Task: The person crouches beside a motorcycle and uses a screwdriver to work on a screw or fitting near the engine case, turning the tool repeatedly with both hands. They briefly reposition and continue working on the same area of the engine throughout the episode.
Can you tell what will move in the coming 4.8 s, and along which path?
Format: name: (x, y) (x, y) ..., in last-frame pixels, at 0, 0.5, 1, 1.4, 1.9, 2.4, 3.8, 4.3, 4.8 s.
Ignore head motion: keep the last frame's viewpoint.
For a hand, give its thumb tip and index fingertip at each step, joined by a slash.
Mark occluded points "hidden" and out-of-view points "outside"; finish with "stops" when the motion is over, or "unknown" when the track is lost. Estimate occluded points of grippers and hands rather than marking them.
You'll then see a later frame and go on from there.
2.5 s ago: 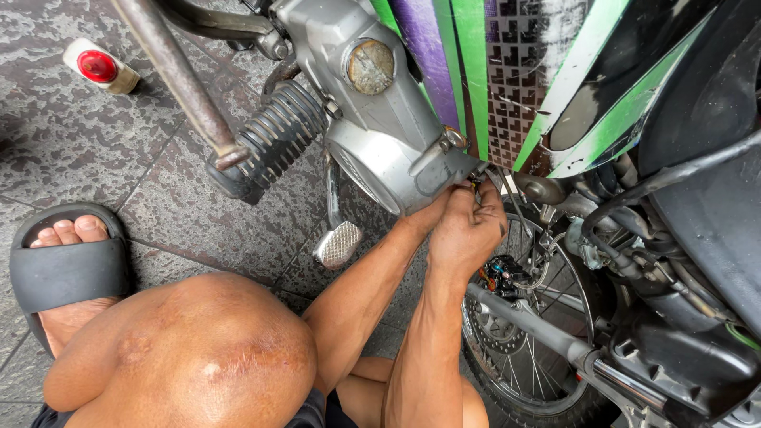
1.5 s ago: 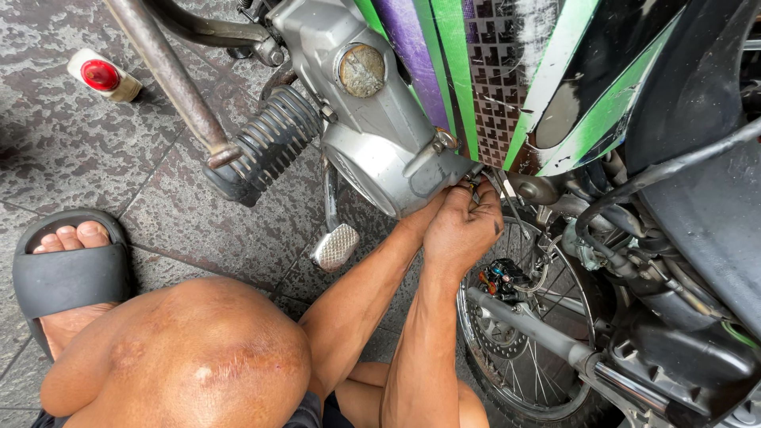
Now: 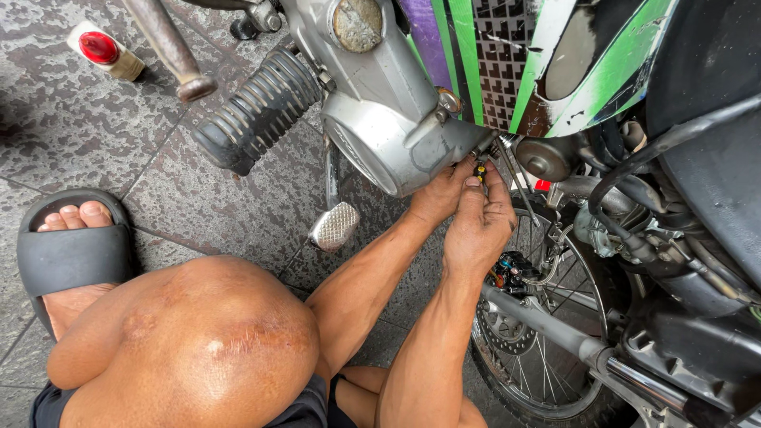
small yellow and black screwdriver: (480, 174) (478, 167) (478, 179) (476, 166) (476, 165) (478, 163) (459, 128) (457, 143) (461, 146)
left hand: (478, 162)/(480, 151) (474, 152)/(474, 154) (469, 151)/(472, 160) (463, 145)/(466, 151) (469, 142)/(472, 144) (472, 140)/(475, 141) (483, 86)/(480, 82) (464, 103)/(463, 99) (461, 111)/(461, 110)
right hand: (474, 178)/(485, 159) (472, 170)/(478, 154) (472, 187)/(481, 165) (471, 173)/(478, 155) (470, 170)/(483, 150) (473, 169)/(492, 155) (455, 126)/(470, 113) (454, 144)/(466, 133) (459, 148)/(469, 138)

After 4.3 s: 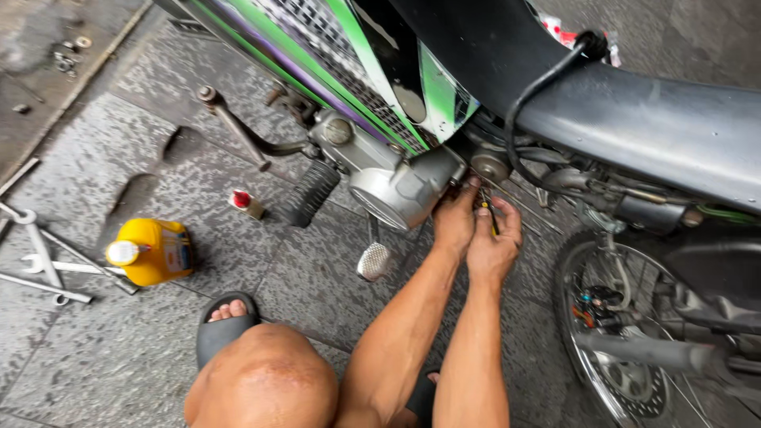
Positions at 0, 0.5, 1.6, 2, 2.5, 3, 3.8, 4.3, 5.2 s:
small yellow and black screwdriver: (487, 209) (490, 210) (510, 223) (511, 211) (512, 210) (514, 220) (514, 207) (516, 206) (518, 215)
left hand: (475, 177)/(476, 175) (479, 184)/(481, 184) (482, 186)/(483, 182) (480, 187)/(482, 182) (481, 192)/(490, 192) (475, 197)/(485, 189) (478, 193)/(489, 191) (481, 190)/(492, 189) (486, 191)/(493, 187)
right hand: (484, 211)/(492, 200) (487, 212)/(494, 201) (491, 212)/(494, 206) (490, 197)/(487, 190) (493, 201)/(488, 200) (496, 210)/(492, 208) (493, 194)/(488, 197) (494, 194)/(489, 188) (495, 202)/(491, 192)

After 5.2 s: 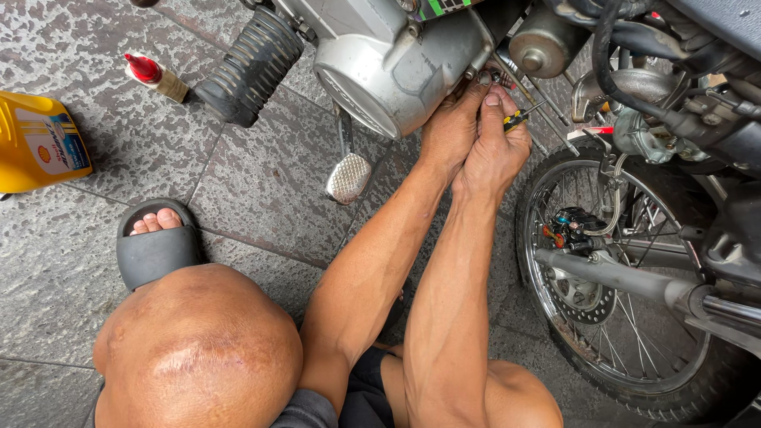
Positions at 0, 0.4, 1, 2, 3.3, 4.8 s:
small yellow and black screwdriver: (516, 118) (517, 118) (519, 117) (538, 104) (544, 108) (510, 97)
left hand: (481, 82)/(490, 77) (483, 82)/(492, 83) (487, 79)/(497, 81) (493, 81)/(503, 87) (506, 76)/(519, 100) (501, 81)/(509, 86)
right hand: (492, 98)/(489, 84) (495, 96)/(491, 82) (497, 94)/(496, 84) (509, 87)/(509, 88) (522, 86)/(515, 91) (511, 106)/(493, 106)

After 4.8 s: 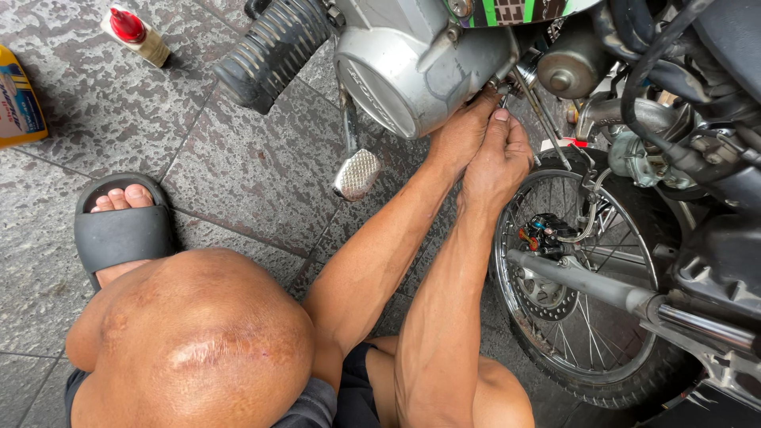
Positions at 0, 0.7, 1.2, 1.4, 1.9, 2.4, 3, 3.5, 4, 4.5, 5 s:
small yellow and black screwdriver: (503, 105) hidden hidden hidden (510, 129) (507, 122) (504, 116) (494, 144) (487, 164) (478, 186) (465, 196)
left hand: (495, 88)/(501, 93) (507, 100)/(514, 114) (507, 111)/(514, 117) (513, 116)/(522, 109) (496, 124)/(502, 125) (510, 120)/(519, 112) (505, 113)/(502, 100) (496, 103)/(493, 119) (483, 128)/(485, 123) (459, 158)/(458, 164) (436, 156)/(445, 161)
right hand: (504, 114)/(486, 111) (512, 107)/(498, 128) (515, 113)/(494, 124) (514, 114)/(495, 119) (501, 122)/(495, 129) (515, 118)/(502, 113) (505, 119)/(502, 102) (495, 134)/(491, 116) (491, 158)/(484, 142) (484, 169)/(478, 164) (462, 166)/(460, 168)

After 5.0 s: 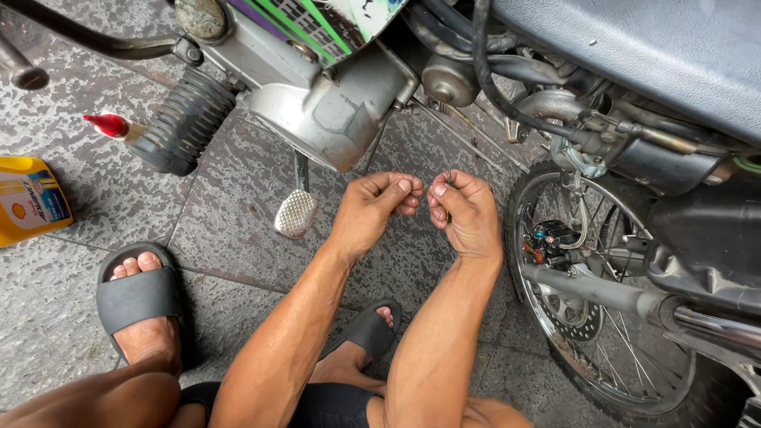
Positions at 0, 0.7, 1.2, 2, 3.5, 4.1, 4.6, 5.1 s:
small yellow and black screwdriver: (447, 214) (448, 207) (448, 200) (384, 255) (476, 253) (420, 191) (367, 161) (363, 129)
left hand: (407, 180)/(419, 184) (427, 195)/(429, 199) (411, 225)/(404, 211) (346, 277)/(344, 258) (420, 323)/(428, 310) (336, 248)/(334, 244) (379, 118)/(440, 84) (372, 89)/(445, 63)
right hand: (438, 186)/(437, 188) (439, 189)/(436, 190) (423, 217)/(429, 208) (361, 257)/(369, 247) (455, 249)/(448, 252) (407, 178)/(404, 180) (362, 141)/(363, 142) (356, 106)/(363, 102)

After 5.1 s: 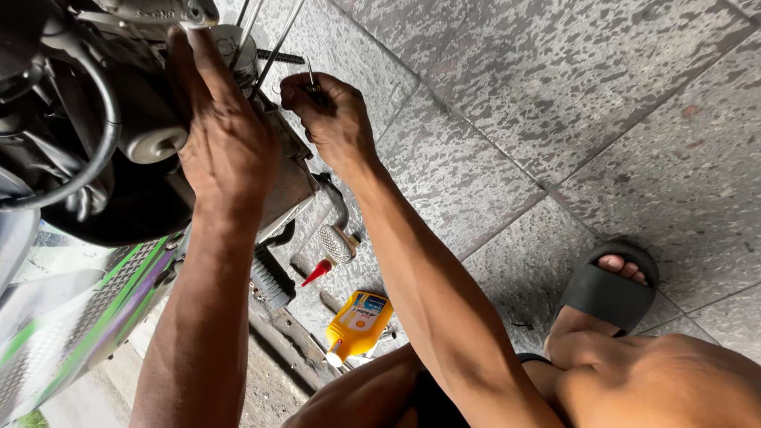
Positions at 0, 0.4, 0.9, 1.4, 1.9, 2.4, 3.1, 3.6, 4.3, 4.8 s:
small yellow and black screwdriver: (314, 87) (294, 84) (314, 77) (311, 70) (298, 70) (299, 75) (306, 68) (305, 62) (317, 81) (329, 63)
left hand: (239, 104)/(177, 28) (246, 103)/(196, 35) (240, 109)/(190, 47) (240, 157)/(215, 121) (263, 137)/(193, 66) (241, 117)/(167, 56) (238, 97)/(194, 35) (277, 117)/(253, 98) (266, 122)/(237, 95) (287, 113)/(237, 91)
right hand: (285, 98)/(283, 88) (267, 91)/(262, 84) (285, 74)/(279, 79) (293, 73)/(285, 75) (282, 75)/(271, 73) (284, 76)/(277, 77) (289, 68)/(280, 71) (286, 64)/(280, 68) (295, 56)/(293, 58) (305, 58)/(307, 62)

